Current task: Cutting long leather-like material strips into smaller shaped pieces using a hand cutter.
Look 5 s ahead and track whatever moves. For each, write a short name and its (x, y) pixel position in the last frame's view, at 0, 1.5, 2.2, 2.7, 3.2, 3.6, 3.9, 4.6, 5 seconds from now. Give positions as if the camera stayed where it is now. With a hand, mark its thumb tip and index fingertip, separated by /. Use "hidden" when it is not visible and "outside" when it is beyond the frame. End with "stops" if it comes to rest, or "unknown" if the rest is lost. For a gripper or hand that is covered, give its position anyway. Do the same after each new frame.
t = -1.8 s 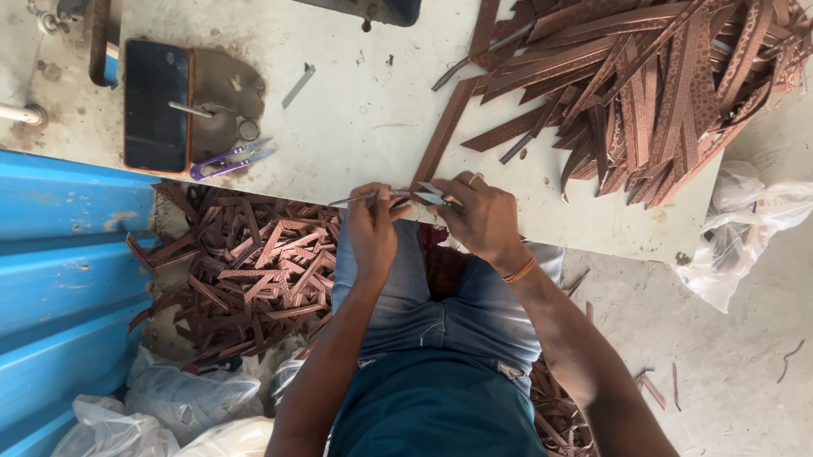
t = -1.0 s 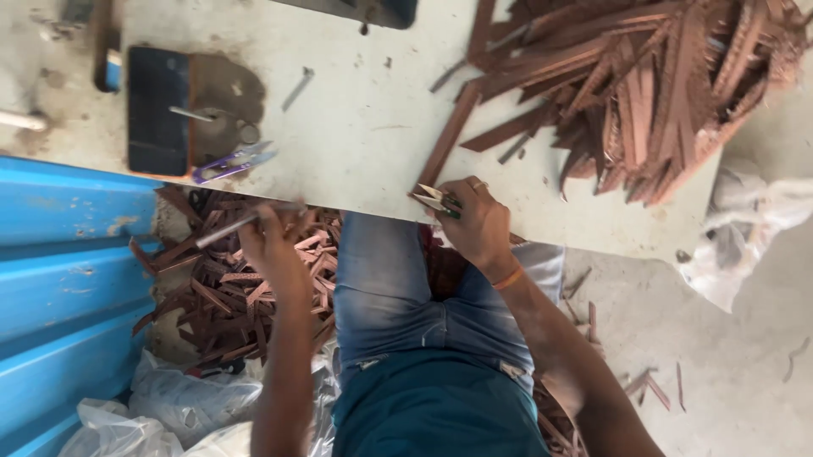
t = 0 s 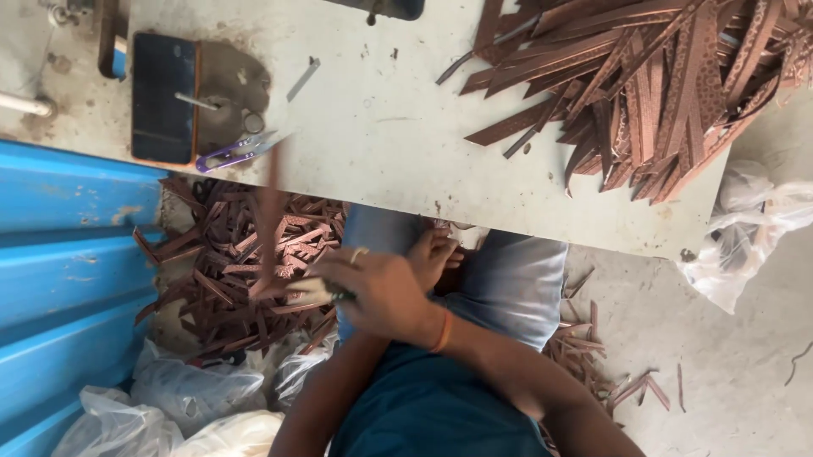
green-handled thread snips: (325, 289) (670, 119) (514, 184) (518, 189) (534, 217) (528, 207) (515, 201) (501, 197) (505, 195)
brown V-shaped leather strap: hidden hidden (493, 166) (505, 173) (518, 151) (518, 148) (512, 156) stops
left hand: (450, 242)/(448, 234) (400, 248)/(393, 250) (437, 254)/(431, 245) (491, 194)/(481, 172) (500, 179)/(486, 181) (500, 184)/(495, 182) (490, 184)/(488, 181) (486, 186)/(481, 184) (482, 184)/(478, 180)
right hand: (343, 289)/(316, 265) (648, 103)/(653, 95) (500, 173)/(504, 167) (501, 199)/(501, 202) (521, 211)/(540, 193) (519, 207)/(530, 188) (513, 200)/(519, 189) (507, 200)/(504, 193) (511, 197)/(512, 188)

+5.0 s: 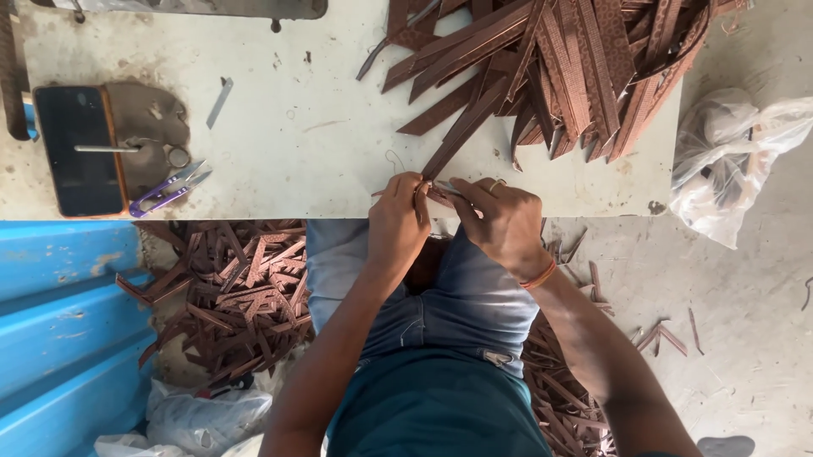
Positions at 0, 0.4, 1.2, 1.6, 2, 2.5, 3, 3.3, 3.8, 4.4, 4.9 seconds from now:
green-handled thread snips: (451, 192) (447, 190) (449, 190) (444, 193) (446, 194) (448, 194) (444, 184) (461, 184) (447, 192) (435, 184) (445, 197)
left hand: (424, 185)/(420, 182) (426, 188)/(422, 185) (421, 185)/(418, 185) (425, 186)/(420, 185) (416, 184)/(417, 183) (415, 183)/(416, 182) (415, 184)/(417, 182) (416, 185)/(419, 185) (401, 177)/(405, 181) (402, 179)/(407, 184) (381, 178)/(389, 179)
right hand: (457, 193)/(457, 183) (454, 191)/(450, 181) (453, 195)/(454, 186) (448, 191)/(447, 186) (449, 198)/(450, 187) (450, 194)/(447, 188) (449, 185)/(446, 179) (441, 185)/(460, 164) (439, 195)/(451, 172) (434, 190)/(436, 183) (433, 200)/(452, 184)

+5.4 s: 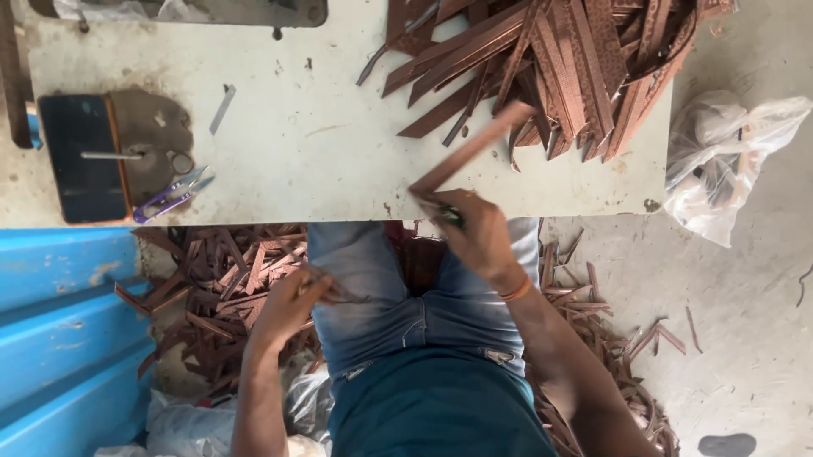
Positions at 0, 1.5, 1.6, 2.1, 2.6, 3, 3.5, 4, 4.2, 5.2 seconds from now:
green-handled thread snips: (446, 213) (443, 169) (448, 180) (448, 163) (469, 178) (447, 202) (428, 191) (440, 193) (430, 186) (429, 188)
brown V-shaped leather strap: hidden (413, 188) (418, 201) (412, 171) (433, 155) (435, 155) (430, 152) (432, 148) (432, 152) (433, 155)
left hand: (327, 279)/(335, 285) (471, 289)/(474, 273) (470, 291)/(474, 275) (411, 222)/(413, 208) (421, 184)/(416, 175) (411, 178)/(414, 176) (412, 181)/(407, 178) (401, 175)/(402, 177) (404, 176)/(403, 177) (416, 198)/(415, 192)
right hand: (435, 206)/(436, 197) (448, 162)/(433, 162) (446, 180)/(429, 172) (428, 168)/(425, 154) (438, 188)/(445, 170) (438, 202)/(446, 184) (431, 192)/(433, 183) (438, 194)/(442, 185) (438, 193)/(435, 179) (433, 190)/(437, 186)

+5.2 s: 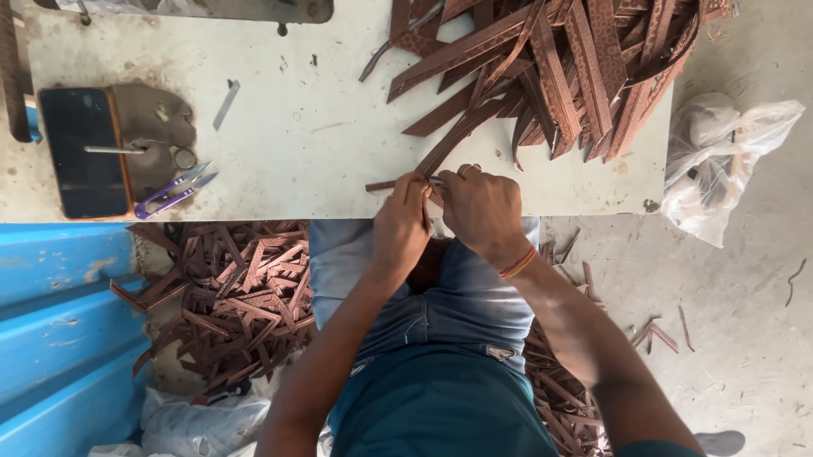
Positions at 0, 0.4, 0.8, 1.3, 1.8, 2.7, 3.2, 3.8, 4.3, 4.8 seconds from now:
green-handled thread snips: (437, 183) (477, 191) (454, 183) (435, 183) (437, 179) (452, 173) (432, 179) (420, 179) (429, 182) (432, 199)
brown V-shaped leather strap: (442, 150) (440, 149) (438, 152) (435, 150) (423, 140) (424, 141) (415, 143) (419, 143) (429, 149) (408, 156)
left hand: (424, 192)/(423, 186) (414, 172)/(412, 174) (401, 171)/(403, 175) (408, 170)/(403, 175) (407, 172)/(402, 174) (392, 172)/(392, 175) (382, 176)/(383, 179) (383, 176)/(382, 180) (381, 178)/(382, 181) (359, 177)/(364, 178)
right hand: (441, 184)/(444, 181) (463, 187)/(467, 177) (443, 184)/(456, 168) (445, 186)/(443, 176) (438, 183)/(438, 172) (443, 175)/(452, 164) (428, 184)/(433, 165) (418, 183)/(426, 175) (436, 184)/(432, 178) (427, 202)/(432, 192)

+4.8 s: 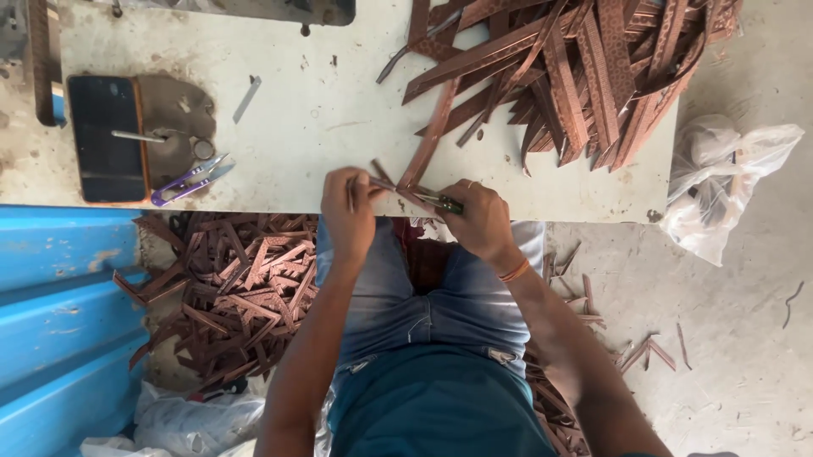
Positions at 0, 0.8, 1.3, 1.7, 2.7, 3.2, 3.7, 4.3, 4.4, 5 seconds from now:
green-handled thread snips: (442, 202) (419, 248) (567, 78) (562, 129) (485, 179) (475, 195) (454, 192) (449, 190) stops
brown V-shaped leather strap: (420, 159) (379, 200) hidden hidden hidden hidden hidden hidden hidden hidden
brown V-shaped leather strap: hidden hidden hidden (481, 164) (459, 142) (448, 147) stops
left hand: (371, 177)/(376, 179) (435, 244)/(434, 247) (431, 232)/(428, 226) (443, 240)/(442, 236) (442, 170)/(437, 163) (430, 181)/(427, 180) (431, 179)/(429, 178) (424, 181)/(424, 179) stops
right hand: (436, 205)/(442, 195) (426, 257)/(397, 234) (572, 82)/(582, 64) (536, 124)/(529, 119) (459, 179)/(467, 166) (460, 199)/(471, 174) (459, 201)/(460, 183) (453, 194)/(454, 186) (452, 200)/(455, 187) (457, 194)/(451, 180)

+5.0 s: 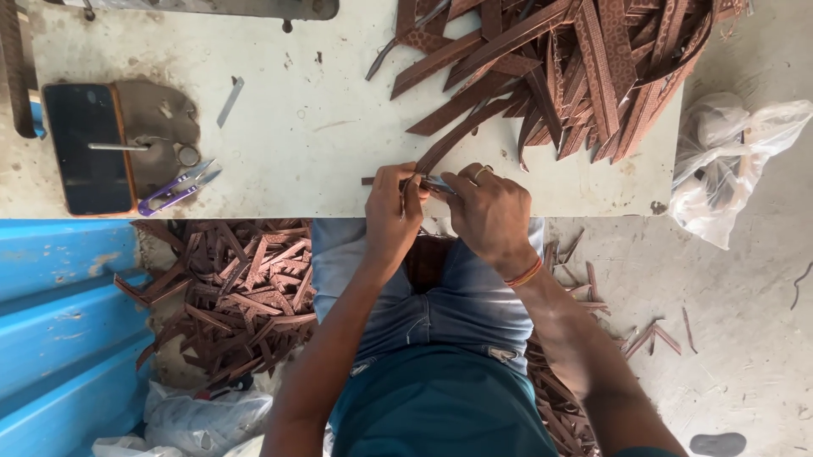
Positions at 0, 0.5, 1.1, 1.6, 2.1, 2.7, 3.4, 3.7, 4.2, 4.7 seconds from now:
green-handled thread snips: (438, 185) (442, 189) (462, 180) (460, 190) (427, 181) (431, 186) (430, 181) (428, 184) (431, 184) (441, 183)
brown V-shaped leather strap: (440, 149) (435, 148) (437, 142) (426, 143) stops
right hand: (450, 190)/(443, 177) (447, 186)/(447, 181) (449, 182)/(467, 166) (455, 190)/(454, 169) (435, 180)/(436, 183) (439, 188)/(436, 180) (436, 188)/(436, 176) (434, 180)/(435, 181) (431, 188)/(436, 181) (440, 186)/(441, 179)

